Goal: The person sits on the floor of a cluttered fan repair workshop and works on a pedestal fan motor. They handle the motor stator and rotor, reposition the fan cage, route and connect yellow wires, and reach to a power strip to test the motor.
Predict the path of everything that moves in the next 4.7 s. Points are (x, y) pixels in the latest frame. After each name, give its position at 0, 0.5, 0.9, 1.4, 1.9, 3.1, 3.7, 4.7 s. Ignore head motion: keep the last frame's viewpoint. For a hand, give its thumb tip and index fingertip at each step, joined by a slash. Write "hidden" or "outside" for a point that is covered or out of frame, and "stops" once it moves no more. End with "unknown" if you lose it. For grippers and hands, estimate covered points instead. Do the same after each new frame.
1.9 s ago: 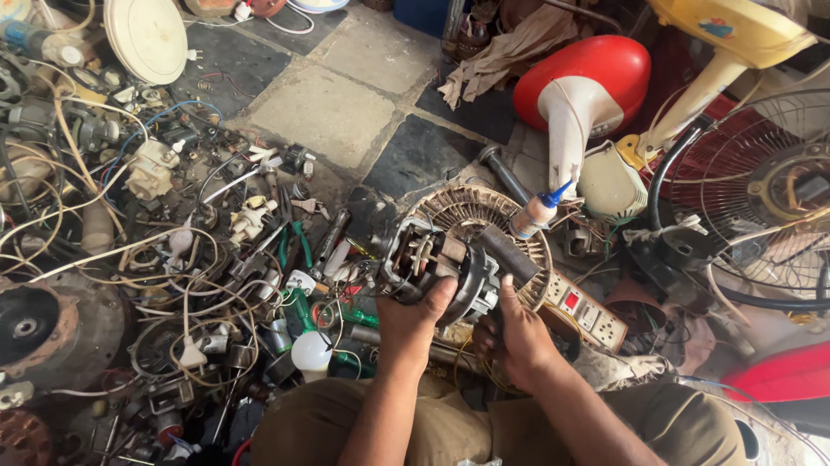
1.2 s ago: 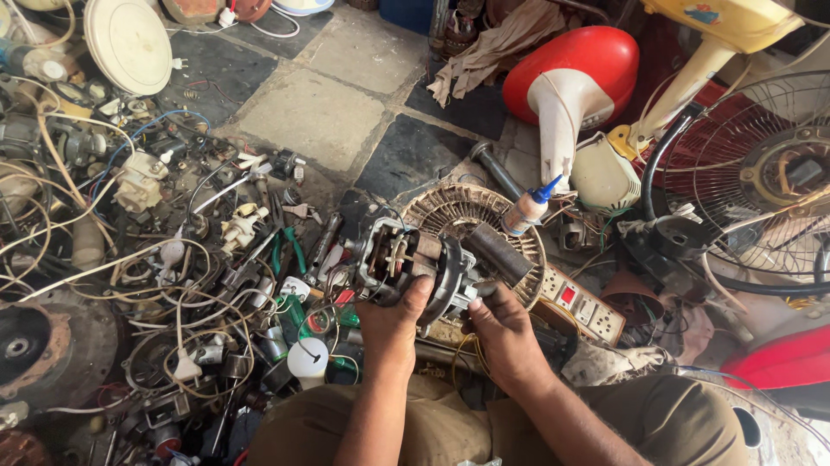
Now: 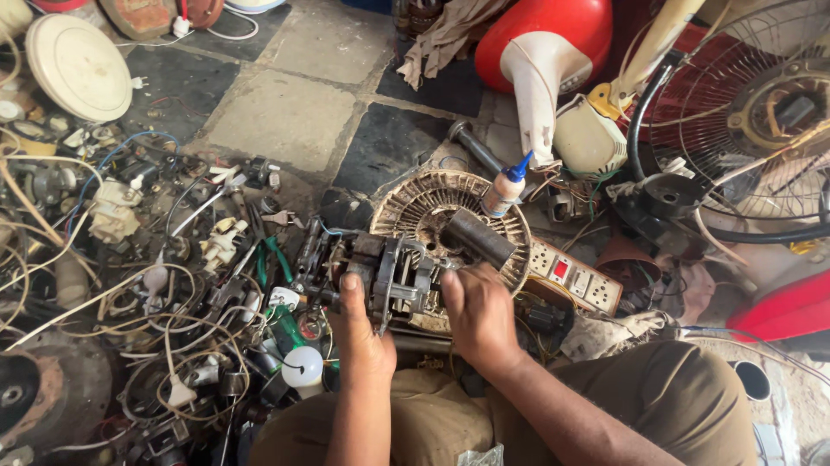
grey metal electric motor: (376, 274) (375, 277) (375, 279) (373, 278) (380, 274) (386, 272) (378, 261) (395, 265)
left hand: (350, 284)/(348, 256) (327, 282)/(346, 252) (326, 283)/(349, 252) (345, 283)/(352, 253) (364, 279)/(338, 255) (335, 277)/(363, 247) (341, 273)/(358, 248) (348, 276)/(375, 250)
right hand: (447, 271)/(455, 288) (426, 296)/(436, 286) (434, 301)/(449, 290) (442, 295)/(446, 298) (444, 296)/(446, 281) (485, 301)/(491, 269) (481, 296)/(486, 267) (426, 328)/(427, 314)

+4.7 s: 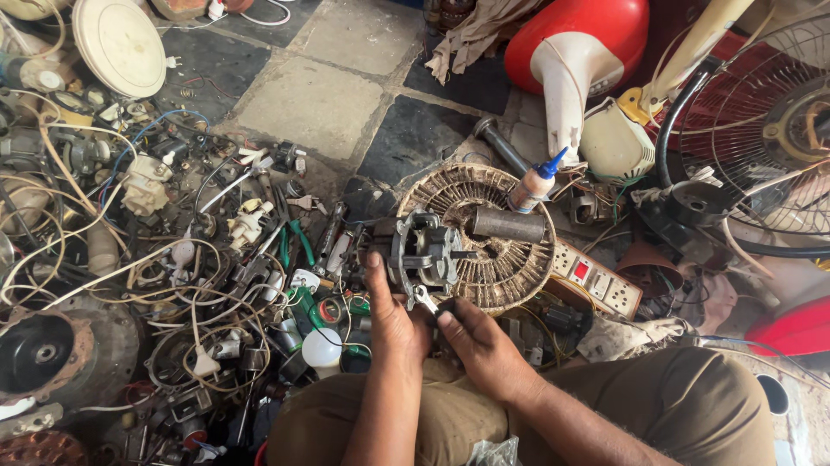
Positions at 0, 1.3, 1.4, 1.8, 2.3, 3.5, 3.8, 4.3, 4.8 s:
grey metal electric motor: (415, 255) (419, 281) (417, 281) (417, 285) (421, 290) (418, 274) (442, 273) (433, 268) (431, 266)
small silver wrench: (429, 304) (479, 252) (478, 256) (480, 260) (483, 266) (503, 261) stops
left hand: (370, 262)/(395, 240) (366, 278)/(411, 236) (367, 279)/(414, 237) (361, 280)/(406, 242) (370, 282)/(417, 249) (432, 295)/(399, 245) (462, 302)/(426, 240) (453, 291)/(416, 243) (453, 295)/(406, 241)
right hand: (443, 319)/(443, 306) (530, 257)/(493, 226) (523, 252)/(495, 239) (504, 262)/(501, 248) (511, 260)/(510, 241) (497, 267)/(509, 245) (499, 298)/(480, 314) (482, 299)/(467, 283) (491, 278)/(460, 299)

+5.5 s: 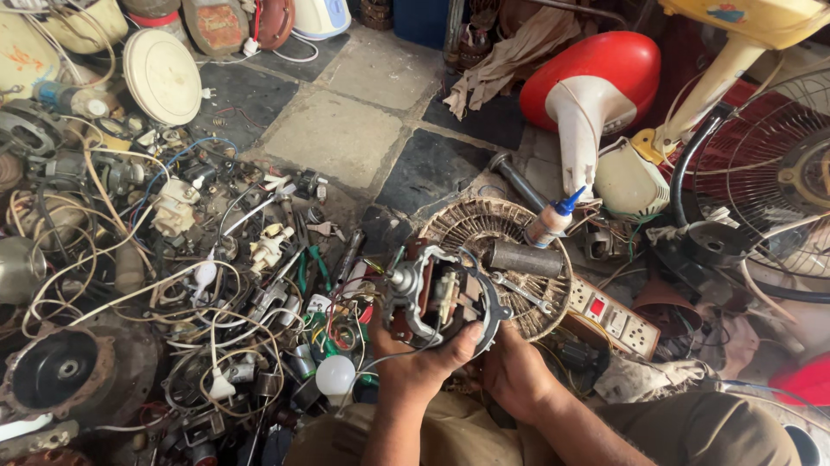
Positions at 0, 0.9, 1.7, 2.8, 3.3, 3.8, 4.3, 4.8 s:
grey metal electric motor: (441, 299) (387, 300) (377, 304) (388, 305) (402, 303) (436, 301) (416, 296) (407, 300)
short dark metal pipe: (525, 259) (525, 259) (525, 259) (525, 259) (525, 259) (525, 259) (518, 260) (511, 272)
left hand: (473, 333)/(433, 279) (338, 315)/(370, 269) (316, 313)/(355, 266) (339, 321)/(367, 280) (380, 324)/(370, 275) (449, 324)/(418, 271) (432, 304)/(405, 276) (369, 300)/(382, 277)
right hand: (502, 318)/(466, 330) (456, 329)/(463, 349) (467, 320)/(458, 350) (453, 346)/(457, 323) (469, 344)/(471, 335) (523, 303)/(541, 281) (511, 291)/(535, 250) (507, 307)/(521, 262)

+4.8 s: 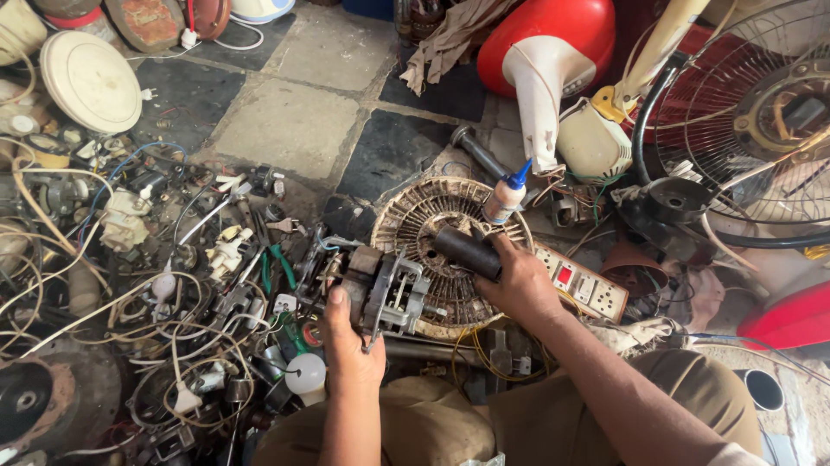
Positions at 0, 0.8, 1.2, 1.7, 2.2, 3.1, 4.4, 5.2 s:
grey metal electric motor: (376, 290) (422, 233) (456, 221) stops
short dark metal pipe: (468, 254) (495, 364) (474, 371) (451, 357) (466, 345) (417, 364) (360, 310) (355, 310)
left hand: (336, 295)/(352, 269) (453, 248)/(403, 210) (486, 260)/(436, 195) (427, 300)/(381, 247) (320, 300)/(304, 285) (356, 348)/(344, 342) (364, 342)/(339, 312) (374, 337)/(355, 318)
right hand: (481, 283)/(492, 237) (502, 395)/(494, 357) (483, 404)/(480, 367) (461, 380)/(458, 339) (471, 361)/(470, 322) (445, 401)/(442, 340) (544, 309)/(539, 291) (520, 338)/(519, 341)

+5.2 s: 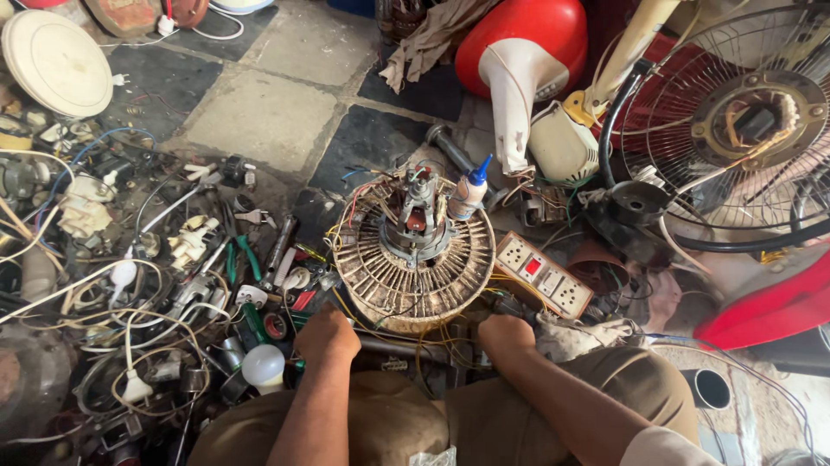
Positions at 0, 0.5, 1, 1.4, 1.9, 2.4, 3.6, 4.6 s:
grey metal electric motor: (416, 215) (416, 215) (416, 215) (414, 217) (395, 227) (392, 230) stops
short dark metal pipe: (324, 304) (325, 300) (328, 286) (330, 351) stops
small dark metal punch: hidden hidden hidden (539, 265) (529, 263) (448, 210) (443, 205) (452, 202)
left hand: (345, 332)/(328, 313) (352, 331)/(326, 301) (341, 290)/(305, 275) (449, 243)/(365, 214) (387, 260)/(363, 206) (378, 273)/(363, 214) (379, 278)/(362, 223) (382, 278)/(369, 222)
right hand: (492, 337)/(492, 340) (496, 331)/(497, 332) (494, 322)/(499, 307) (550, 252)/(547, 249) (537, 247)/(536, 247) (437, 216)/(436, 203) (430, 215)/(429, 210) (442, 212)/(435, 211)

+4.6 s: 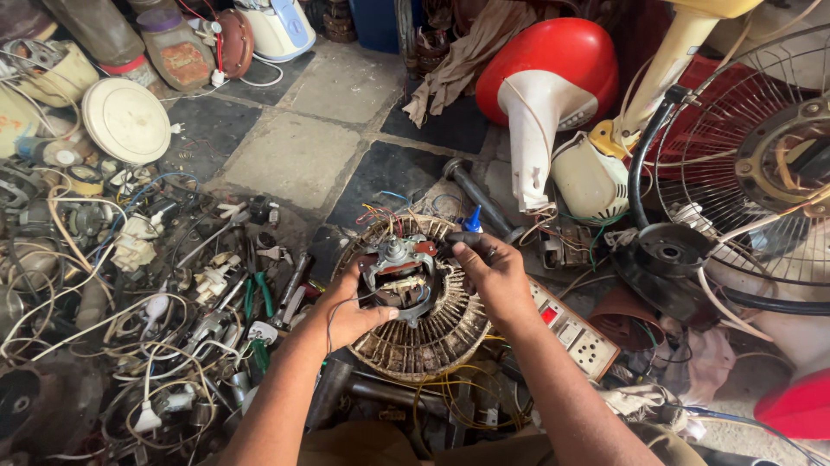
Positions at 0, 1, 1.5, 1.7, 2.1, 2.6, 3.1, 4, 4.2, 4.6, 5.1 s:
small dark metal punch: (464, 239) (451, 258) (450, 246) (461, 248) (451, 272) (455, 266) (459, 267) (457, 271) (465, 268) (416, 297) (429, 293)
left hand: (393, 315)/(383, 258) (394, 317)/(386, 248) (400, 310)/(379, 252) (398, 305)/(394, 243) (376, 305)/(395, 240) (385, 307)/(402, 239) (388, 312)/(349, 273) (403, 306)/(372, 273) (336, 279)/(340, 249) (387, 259)/(393, 222) (405, 281)/(409, 230)
right hand: (453, 250)/(448, 248) (439, 270)/(438, 269) (438, 258)/(434, 251) (450, 259)/(445, 253) (436, 283)/(436, 280) (439, 285)/(439, 282) (447, 276)/(447, 279) (459, 280)/(456, 276) (472, 278)/(464, 272) (397, 326)/(404, 306) (419, 300)/(418, 304)

